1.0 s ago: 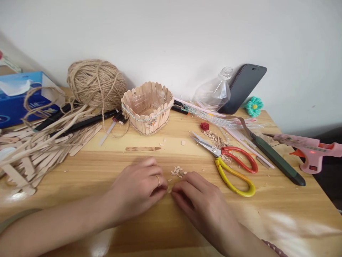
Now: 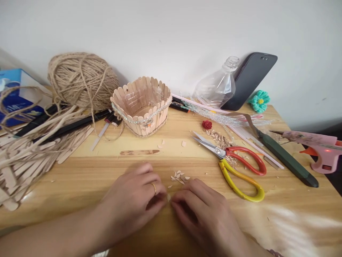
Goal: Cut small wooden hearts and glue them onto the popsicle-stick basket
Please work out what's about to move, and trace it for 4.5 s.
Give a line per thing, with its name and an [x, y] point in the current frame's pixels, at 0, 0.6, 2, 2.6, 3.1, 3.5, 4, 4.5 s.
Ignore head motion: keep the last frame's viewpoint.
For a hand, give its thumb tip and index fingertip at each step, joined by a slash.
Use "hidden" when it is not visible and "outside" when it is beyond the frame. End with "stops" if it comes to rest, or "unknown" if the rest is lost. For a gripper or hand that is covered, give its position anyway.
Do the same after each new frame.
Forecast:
small wooden heart piece: hidden hidden hidden hidden hidden [201, 162] [224, 170] [216, 170]
left hand: [166, 193]/[163, 200] [157, 183]/[158, 193] [169, 168]/[174, 171] [162, 158]/[168, 158] [167, 157]/[172, 159] [198, 169]/[204, 172] [228, 173]/[223, 179] [218, 172]/[213, 174]
right hand: [178, 197]/[174, 205] [182, 213]/[168, 198] [197, 180]/[188, 182] [192, 177]/[189, 183] [190, 177]/[188, 182] [203, 162]/[205, 171] [227, 170]/[231, 187] [244, 176]/[237, 159]

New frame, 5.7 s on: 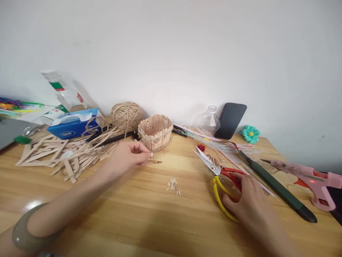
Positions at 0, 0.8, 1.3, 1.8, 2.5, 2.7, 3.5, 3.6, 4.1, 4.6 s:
red and yellow scissors: [221, 176] [232, 179] [232, 192] [225, 196] [223, 199] [222, 200] [218, 198] stops
small wooden heart piece: [152, 154] [156, 170] [181, 170] [199, 162] [197, 162] [195, 163] [192, 164] [192, 164] [190, 165] [190, 166]
left hand: [153, 155]/[150, 157] [159, 170]/[157, 170] [183, 171]/[179, 169] [202, 163]/[197, 160] [201, 162]/[191, 159] [197, 164]/[185, 160] [195, 163]/[176, 158] [194, 163]/[176, 158] [192, 167]/[186, 164] [190, 166]/[192, 168]
right hand: [225, 190]/[228, 176] [233, 195]/[213, 181] [223, 195]/[217, 201] [215, 206]/[210, 204] [213, 207]/[210, 206] [213, 209]/[215, 211] [203, 207]/[209, 206] [202, 205]/[211, 208] [198, 204]/[215, 210] [197, 204]/[217, 213]

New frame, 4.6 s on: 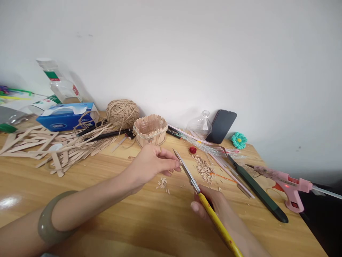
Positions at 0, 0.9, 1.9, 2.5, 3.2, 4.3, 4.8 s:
red and yellow scissors: [201, 195] [201, 196] [207, 192] [202, 182] [201, 175] stops
small wooden heart piece: [180, 164] [181, 165] [159, 172] [156, 170] [141, 169] [155, 153] [155, 153]
left hand: [180, 164]/[182, 166] [180, 166]/[182, 167] [159, 171]/[159, 173] [157, 171]/[152, 171] [143, 173]/[141, 171] [148, 157]/[153, 159] [150, 160]/[154, 162]
right hand: [183, 200]/[202, 209] [185, 200]/[204, 213] [202, 194]/[210, 196] [206, 194]/[211, 183] [169, 180]/[165, 183] [172, 172]/[169, 175] [167, 180]/[164, 184]

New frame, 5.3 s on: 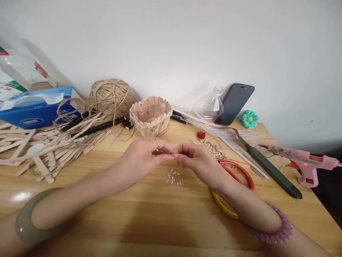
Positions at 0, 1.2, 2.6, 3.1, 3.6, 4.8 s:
popsicle-stick basket: [151, 116] [151, 116] [156, 115] [186, 191] [202, 224] outside
left hand: [172, 156]/[176, 157] [159, 154]/[162, 154] [147, 123]/[143, 117] [174, 200]/[159, 173] [185, 241]/[175, 224] outside
right hand: [171, 153]/[169, 160] [187, 176]/[181, 179] [276, 188]/[265, 187] [305, 164]/[300, 158] unknown

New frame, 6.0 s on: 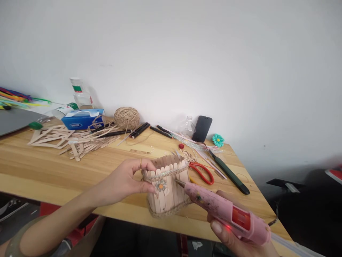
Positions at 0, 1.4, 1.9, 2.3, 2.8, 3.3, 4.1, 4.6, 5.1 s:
popsicle-stick basket: [167, 186] [166, 186] [166, 187] [166, 186] [166, 187] [166, 187] [166, 186] [152, 178] [143, 165]
pink hot glue gun: [227, 213] [234, 215] [233, 215] [233, 215] [234, 216] [234, 217] [249, 174] [253, 163] [246, 167]
left hand: [157, 190]/[155, 178] [154, 189]/[151, 179] [154, 189]/[151, 179] [155, 190]/[151, 180] [155, 190]/[151, 178] [155, 191]/[151, 180] [153, 186]/[149, 178] [141, 175]/[135, 171] [127, 170]/[121, 160]
right hand: [207, 222]/[191, 191] [210, 219]/[196, 187] [209, 219]/[196, 187] [209, 222]/[196, 188] [208, 224]/[196, 189] [209, 224]/[199, 191] unknown

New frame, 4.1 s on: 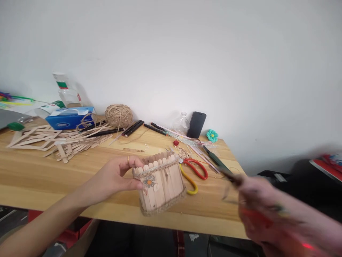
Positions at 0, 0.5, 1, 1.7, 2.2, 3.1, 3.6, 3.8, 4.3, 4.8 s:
popsicle-stick basket: [159, 183] [145, 176] [135, 163] [128, 150] stops
pink hot glue gun: [241, 167] [244, 156] [238, 160] [235, 159] stops
tiny wooden chip: hidden hidden hidden hidden hidden hidden [153, 146] [147, 144] [144, 142] [134, 139]
left hand: [145, 183]/[141, 176] [133, 174]/[127, 169] [118, 169]/[111, 159] [117, 153]/[113, 150] unknown

